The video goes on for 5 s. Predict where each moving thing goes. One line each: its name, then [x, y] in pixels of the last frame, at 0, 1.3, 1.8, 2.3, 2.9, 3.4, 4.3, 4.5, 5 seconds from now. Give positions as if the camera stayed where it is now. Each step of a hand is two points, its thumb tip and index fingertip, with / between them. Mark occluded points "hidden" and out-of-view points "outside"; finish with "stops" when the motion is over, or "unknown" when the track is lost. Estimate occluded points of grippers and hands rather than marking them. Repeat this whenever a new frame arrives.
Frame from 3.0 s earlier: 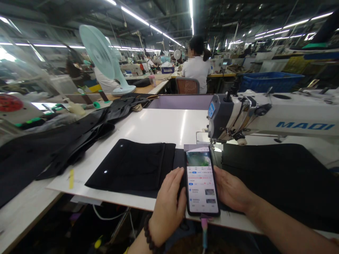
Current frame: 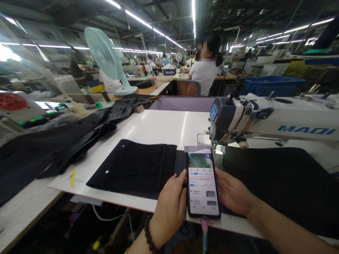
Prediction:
left hand: [182, 190]/[188, 171] [188, 191]/[188, 170] [190, 193]/[188, 171] [190, 193]/[188, 170] [194, 196]/[191, 173] [196, 199]/[194, 176] [198, 202]/[196, 179] [198, 203]/[196, 178] [198, 203]/[193, 176]

